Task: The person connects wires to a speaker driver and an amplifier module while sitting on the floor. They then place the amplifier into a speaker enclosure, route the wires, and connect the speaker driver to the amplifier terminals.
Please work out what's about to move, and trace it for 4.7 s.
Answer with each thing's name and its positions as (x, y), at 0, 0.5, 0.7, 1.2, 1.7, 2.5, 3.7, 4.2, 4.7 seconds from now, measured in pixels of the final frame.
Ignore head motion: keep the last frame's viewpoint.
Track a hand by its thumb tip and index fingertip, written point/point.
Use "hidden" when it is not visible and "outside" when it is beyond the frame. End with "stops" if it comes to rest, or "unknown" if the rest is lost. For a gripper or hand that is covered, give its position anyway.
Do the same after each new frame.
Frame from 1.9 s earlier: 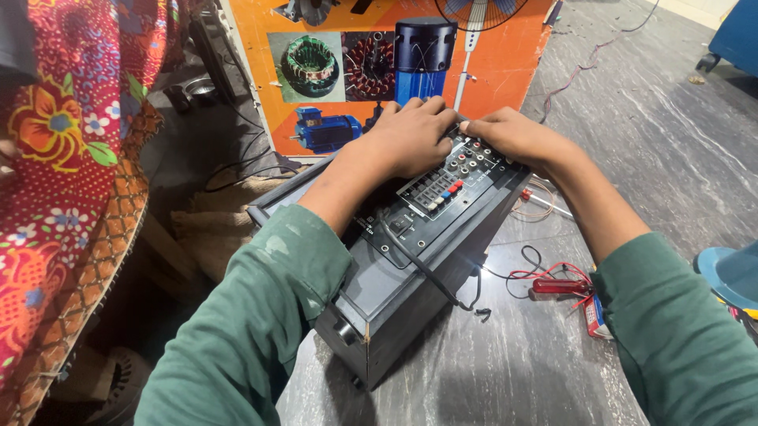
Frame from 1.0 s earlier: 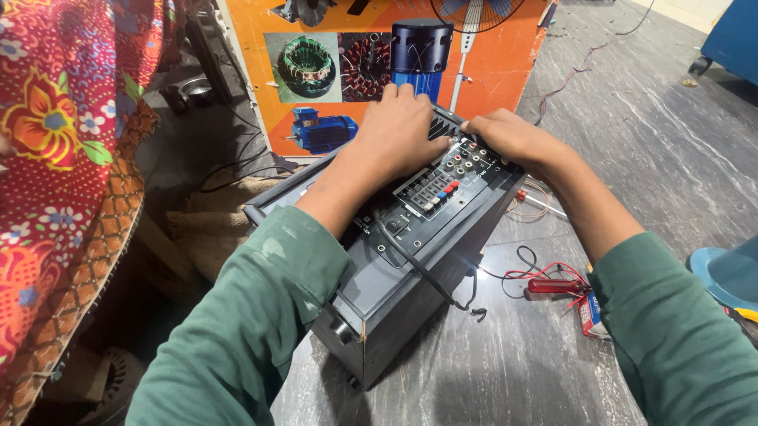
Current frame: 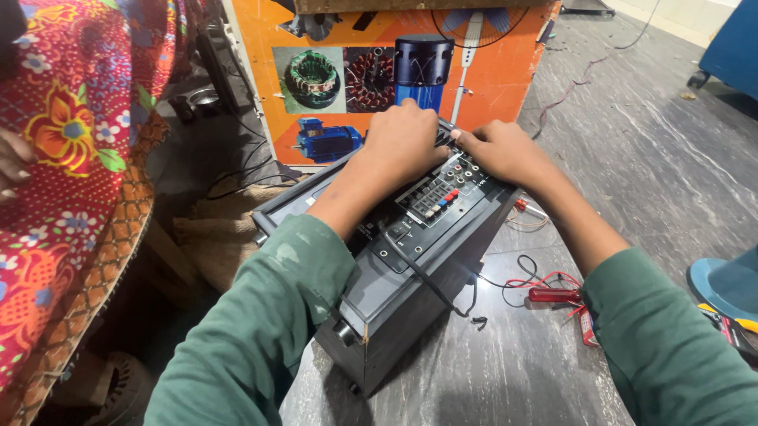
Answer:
black amplifier module: (422, 199) (419, 200) (419, 200) (420, 198) (423, 196) (416, 197) (418, 198) (418, 197) (411, 186)
left hand: (447, 154)/(422, 134) (444, 145)/(418, 127) (440, 151)/(418, 134) (446, 156)/(424, 133) (452, 152)/(427, 126) (431, 127)/(425, 111) (434, 127)/(427, 124) (434, 126)/(414, 121) (400, 93)/(391, 118)
right hand: (457, 135)/(478, 154) (458, 126)/(477, 149) (450, 132)/(473, 155) (457, 134)/(469, 148) (461, 133)/(471, 146) (449, 135)/(474, 153) (449, 137)/(477, 153) (445, 139)/(474, 154) (445, 164)/(430, 123)

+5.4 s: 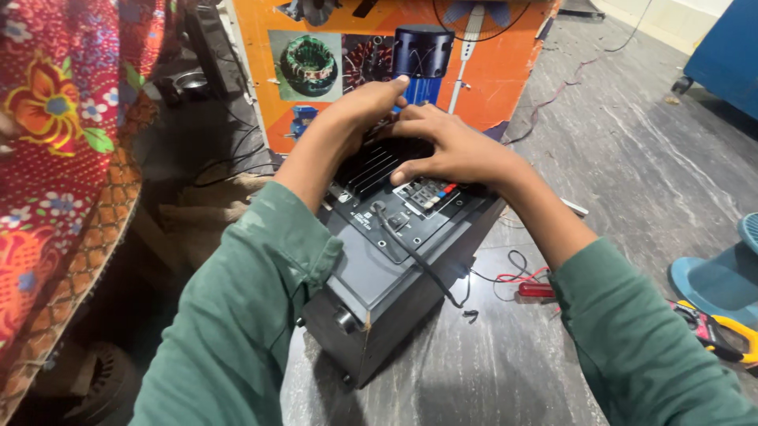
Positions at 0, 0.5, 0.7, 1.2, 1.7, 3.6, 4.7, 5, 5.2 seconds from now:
black amplifier module: (409, 187) (414, 177) (435, 158) (600, 82) (622, 210) (532, 308) hidden hidden hidden
grey speaker enclosure: (384, 260) (384, 260) (384, 260) (396, 247) (394, 244) (391, 256) (473, 314) (469, 307) (470, 301)
left hand: (402, 81)/(407, 111) (373, 55)/(401, 92) (398, 83)/(405, 100) (417, 69)/(415, 101) (418, 175)/(419, 161) (454, 115)/(445, 95) (502, 191)/(501, 185) (498, 230)/(495, 203) (498, 195)/(495, 194)
right hand: (396, 188)/(384, 141) (421, 170)/(417, 117) (440, 150)/(438, 96) (608, 64)/(647, 19) (587, 191)/(632, 170) (464, 189)/(469, 121) (513, 212)/(535, 198) (497, 273)/(501, 258) (516, 317)/(496, 314)

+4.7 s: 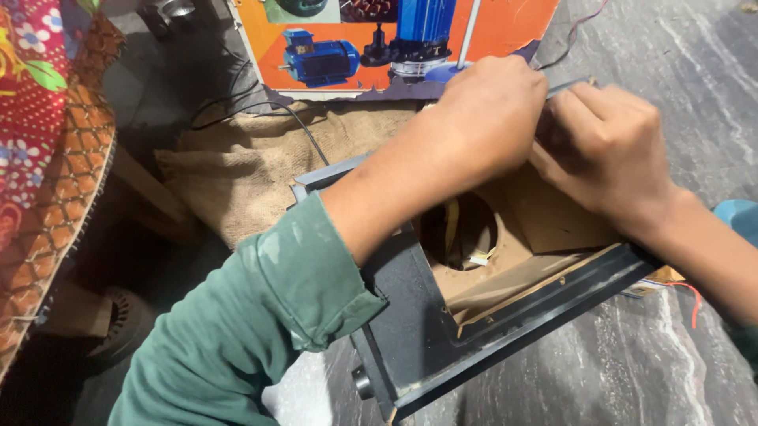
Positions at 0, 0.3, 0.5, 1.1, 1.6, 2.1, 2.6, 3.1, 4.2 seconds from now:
grey speaker enclosure: (480, 254) (476, 247) (477, 241) (493, 256) (490, 254) (491, 243) (491, 233) (489, 234) (483, 231)
yellow foam strip: (452, 225) (452, 225) (452, 225) (452, 225) (444, 226) (446, 230) (449, 234) (453, 239) (431, 242)
left hand: (520, 118)/(520, 111) (512, 164)/(511, 133) (515, 123)/(512, 121) (542, 140)/(540, 137) (562, 147)/(553, 139) (540, 134)/(556, 103) (512, 144)/(546, 100) (514, 140)/(545, 99) (503, 143)/(537, 99)
right hand: (532, 142)/(559, 124) (509, 212)/(515, 196) (528, 258)/(507, 254) (472, 203)/(431, 187) (466, 203)/(433, 188) (462, 202)/(437, 188) (461, 231)/(433, 212) (442, 222)/(435, 206) (469, 242)/(450, 247)

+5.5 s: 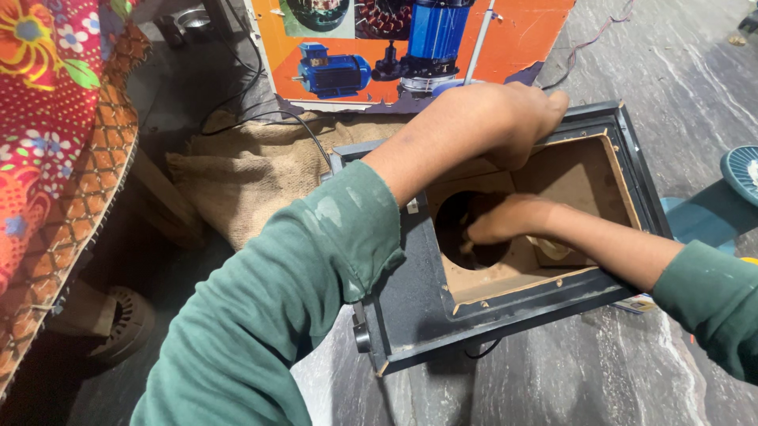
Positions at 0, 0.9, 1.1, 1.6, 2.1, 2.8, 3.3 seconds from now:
grey speaker enclosure: (491, 239) (490, 241) (489, 239) (486, 237) (483, 240) (466, 200) (452, 193)
yellow foam strip: (547, 248) (492, 264) (512, 258) (473, 236) (495, 282) hidden hidden
left hand: (510, 159)/(540, 115) (505, 152)/(536, 115) (504, 152)/(535, 116) (501, 150)/(533, 112) (500, 155)/(532, 116) (481, 127)/(519, 94) (480, 96)/(480, 73)
right hand: (472, 237)/(476, 233) (464, 270)/(463, 257) (480, 269)/(468, 263) (490, 256)/(483, 261) (472, 275)/(470, 263) (484, 235)/(474, 211) (469, 184)/(466, 155)

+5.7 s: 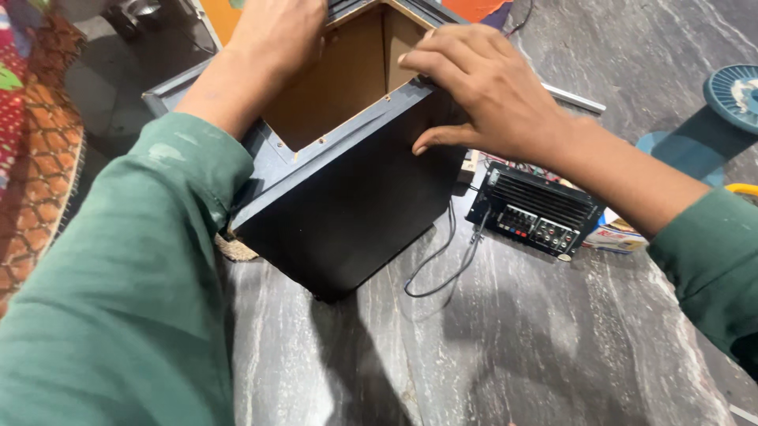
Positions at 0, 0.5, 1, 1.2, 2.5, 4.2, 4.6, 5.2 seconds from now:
grey speaker enclosure: (338, 160) (339, 158) (349, 160) (339, 151) (329, 146) (337, 155) (347, 154) (368, 167)
right hand: (419, 151)/(414, 62) (443, 141)/(488, 35) (449, 144)/(514, 42) (451, 148)/(526, 39) (549, 230)/(519, 198) (390, 85)/(388, 12) (404, 78)/outside (428, 65)/outside

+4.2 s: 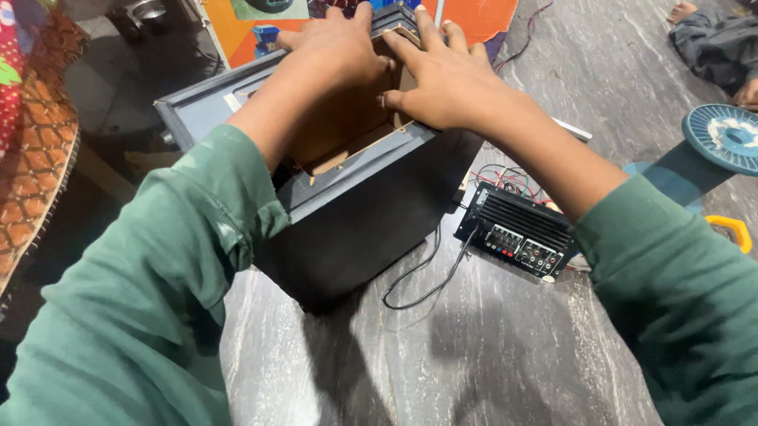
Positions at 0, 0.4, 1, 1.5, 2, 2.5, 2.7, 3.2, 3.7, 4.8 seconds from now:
grey speaker enclosure: (332, 166) (342, 166) (362, 180) (355, 179) (357, 179) stops
left hand: (386, 67)/(364, 2) (402, 53)/(393, 20) (406, 66)/(393, 31) (401, 82)/(404, 18) (402, 87)/(398, 33) (402, 87)/(401, 32) (404, 86)/(403, 29) (402, 86)/(403, 32) (399, 84)/(405, 31) (394, 86)/(401, 33)
right hand: (387, 102)/(389, 32) (402, 95)/outside (426, 84)/(430, 21) (428, 85)/(438, 18) (428, 90)/(436, 18) (432, 91)/(438, 15) (433, 89)/(441, 15) (433, 91)/(441, 12) (433, 93)/(443, 16) (428, 95)/(437, 14)

